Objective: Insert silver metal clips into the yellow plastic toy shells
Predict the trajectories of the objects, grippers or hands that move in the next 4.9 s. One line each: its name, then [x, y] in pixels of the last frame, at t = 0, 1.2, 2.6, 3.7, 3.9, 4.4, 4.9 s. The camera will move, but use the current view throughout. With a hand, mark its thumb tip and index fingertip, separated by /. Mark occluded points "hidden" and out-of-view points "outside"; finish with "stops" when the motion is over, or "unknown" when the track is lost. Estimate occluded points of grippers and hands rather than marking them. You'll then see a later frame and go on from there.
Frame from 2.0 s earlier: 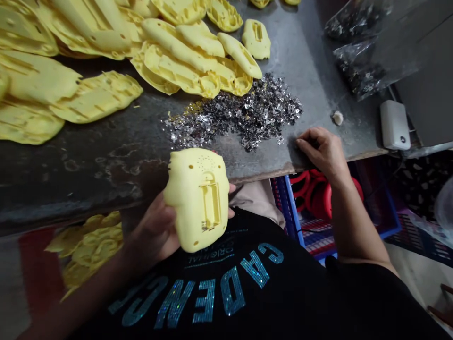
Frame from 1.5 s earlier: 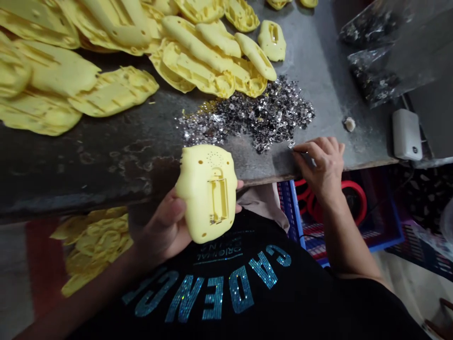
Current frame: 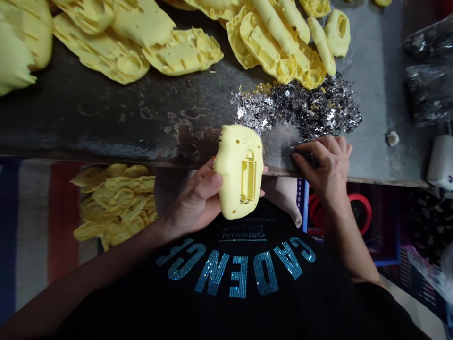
yellow plastic toy shell: [240, 172] [257, 195] [258, 195] [172, 169] [182, 169] [197, 174] [226, 193]
small silver metal clip: [292, 149] [270, 183] hidden hidden hidden hidden hidden
small silver metal clip: hidden hidden hidden hidden [259, 153] [253, 161] [241, 175]
left hand: [218, 169]/[253, 152] [244, 176]/[281, 175] [250, 214]/[261, 183] [138, 171]/[185, 130] [153, 170]/[198, 136] [168, 176]/[209, 140] [197, 181]/[252, 171]
right hand: [294, 152]/[296, 151] [277, 187]/[265, 191] [262, 188]/[267, 157] [258, 137]/[251, 138] [284, 141]/[280, 141] [261, 150]/[257, 152] [241, 175]/[252, 181]

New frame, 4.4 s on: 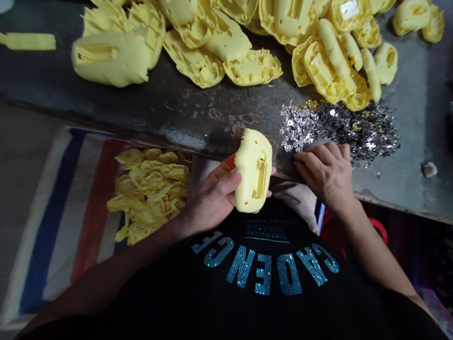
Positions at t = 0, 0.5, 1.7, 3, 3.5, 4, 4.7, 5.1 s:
yellow plastic toy shell: [253, 171] [275, 193] [278, 196] [196, 177] [155, 179] hidden hidden hidden
yellow plastic toy shell: [253, 68] [253, 68] [253, 68] [253, 68] [253, 68] [254, 80] [284, 189] [285, 199]
small silver metal clip: [294, 168] [292, 179] [289, 182] hidden hidden hidden hidden hidden
left hand: [244, 170]/[261, 143] [265, 178]/[294, 177] [266, 187]/[294, 172] [181, 182]/[200, 172] [140, 188]/[134, 176] [180, 177]/[179, 155] [284, 160]/[299, 165] [279, 167]/[302, 175]
right hand: [297, 159]/[293, 160] [294, 179]/[301, 186] [296, 182]/[293, 167] [201, 165]/[179, 135] [251, 100]/[241, 81] [262, 94]/[269, 101] [351, 175]/[348, 174] [345, 167]/[341, 166]

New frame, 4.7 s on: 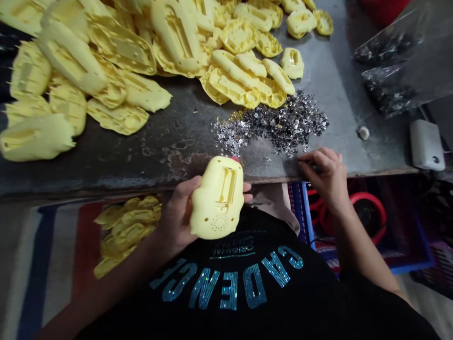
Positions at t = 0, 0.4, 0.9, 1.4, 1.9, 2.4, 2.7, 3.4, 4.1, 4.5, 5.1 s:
yellow plastic toy shell: [217, 198] [224, 206] [229, 205] [235, 206] [230, 215] [232, 217] [235, 216] [231, 214] [223, 215] [225, 221] [193, 186]
silver metal spring clip: hidden hidden [320, 154] [316, 152] [254, 185] [254, 186] [254, 188] hidden hidden hidden [206, 208]
left hand: [201, 173]/[237, 171] [210, 180]/[243, 178] [219, 180]/[247, 180] [229, 178]/[257, 179] [229, 182]/[256, 190] [229, 187]/[263, 185] [229, 184]/[266, 181] [225, 219]/[248, 189] [221, 231]/[240, 187] [208, 224]/[235, 193] [153, 194]/[211, 162]
right hand: [297, 162]/[296, 163] [291, 157]/[290, 157] [331, 160]/[328, 158] [322, 156]/[320, 155] [263, 191]/[248, 190] [262, 192]/[245, 192] [264, 193]/[244, 191] [253, 196]/[252, 186] [245, 198]/[242, 189] [249, 202]/[254, 191] [275, 156]/[270, 155]

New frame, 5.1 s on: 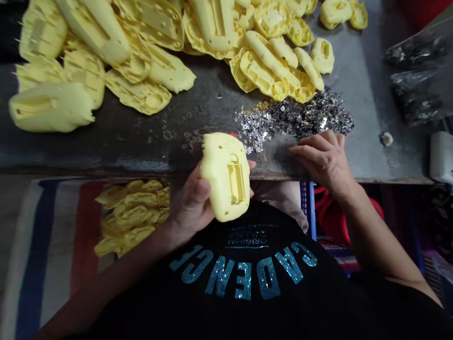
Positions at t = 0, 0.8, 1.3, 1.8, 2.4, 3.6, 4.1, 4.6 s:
yellow plastic toy shell: [226, 177] [251, 199] [255, 204] [254, 199] [258, 204] [248, 199] [194, 195] [200, 183]
left hand: [192, 181]/[237, 152] [235, 179]/[272, 180] [243, 182]/[275, 188] [243, 179]/[273, 184] [244, 196]/[272, 181] [242, 220]/[254, 195] [172, 198]/[213, 162] [174, 181]/[219, 158]
right hand: [296, 152]/[290, 151] [270, 193]/[268, 193] [270, 198]/[263, 200] [273, 196]/[253, 200] [268, 201]/[269, 171] [257, 193]/[251, 161] [255, 170]/[246, 156] [270, 160]/[266, 160]

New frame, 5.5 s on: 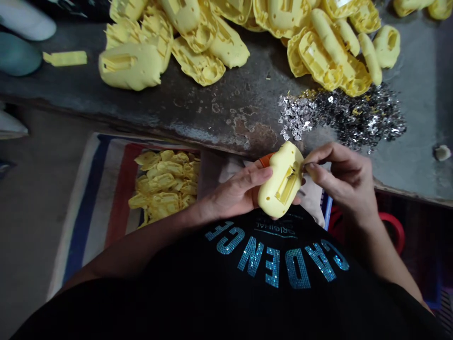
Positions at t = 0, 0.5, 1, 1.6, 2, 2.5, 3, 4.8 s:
yellow plastic toy shell: [281, 180] [288, 186] [287, 186] [292, 194] [295, 195] [291, 192] [283, 190] hidden
yellow plastic toy shell: [198, 63] [198, 63] [198, 63] [198, 63] [198, 63] [198, 63] [198, 63] [256, 168]
small silver metal clip: [303, 168] [313, 179] [304, 168] [306, 185] [307, 184] [305, 179] hidden hidden
left hand: [275, 166]/[298, 158] [284, 173]/[299, 163] [281, 171]/[303, 166] [289, 173]/[312, 180] [293, 177]/[315, 175] [285, 170]/[305, 179] [289, 200]/[293, 171] [272, 129]/[296, 147]
right hand: [303, 167]/[307, 171] [316, 185]/[321, 188] [319, 179]/[307, 172] [312, 184]/[316, 167] [315, 182]/[310, 168] [310, 181]/[325, 172] [289, 185]/[287, 158] [353, 165]/[347, 166]

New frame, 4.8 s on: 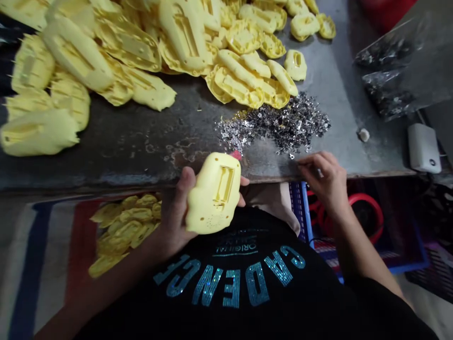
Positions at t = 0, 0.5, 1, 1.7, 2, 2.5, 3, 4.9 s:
yellow plastic toy shell: [214, 194] [236, 204] [226, 213] [234, 208] [243, 208] [249, 213] [251, 214] [212, 201]
silver metal spring clip: hidden hidden hidden [306, 151] [300, 157] [253, 187] [253, 187] [227, 203]
left hand: [193, 161]/[237, 166] [228, 170]/[259, 175] [225, 179]/[249, 184] [231, 180]/[256, 180] [237, 178]/[263, 180] [230, 183]/[265, 184] [231, 184]/[265, 185] [217, 233]/[213, 170]
right hand: [297, 166]/[294, 168] [296, 164]/[296, 164] [275, 164]/[272, 162] [309, 155]/[309, 155] [300, 162]/[300, 162] [260, 191]/[251, 193] [262, 196]/[245, 196] [249, 193]/[250, 188]

